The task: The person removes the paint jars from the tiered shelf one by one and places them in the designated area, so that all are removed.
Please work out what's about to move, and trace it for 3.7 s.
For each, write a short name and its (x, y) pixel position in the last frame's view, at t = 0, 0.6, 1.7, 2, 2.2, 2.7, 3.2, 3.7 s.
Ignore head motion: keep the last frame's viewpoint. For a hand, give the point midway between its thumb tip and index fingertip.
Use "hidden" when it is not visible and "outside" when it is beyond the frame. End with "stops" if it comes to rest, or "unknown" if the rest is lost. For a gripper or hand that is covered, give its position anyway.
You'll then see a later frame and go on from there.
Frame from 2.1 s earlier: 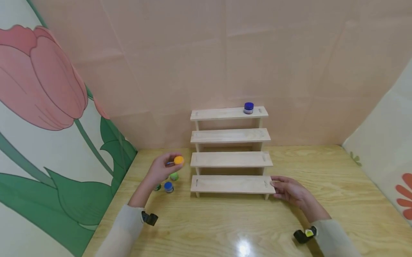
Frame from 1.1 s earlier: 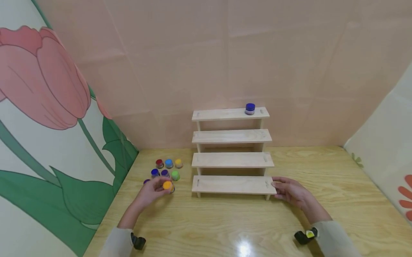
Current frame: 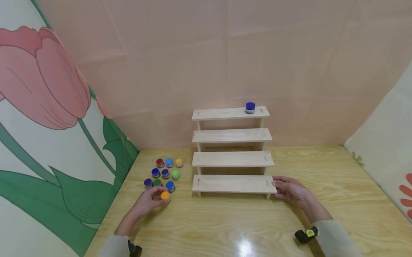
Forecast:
left hand: (175, 195) (175, 199) (192, 163) (200, 153) (206, 148) (222, 134) (235, 120) (245, 110)

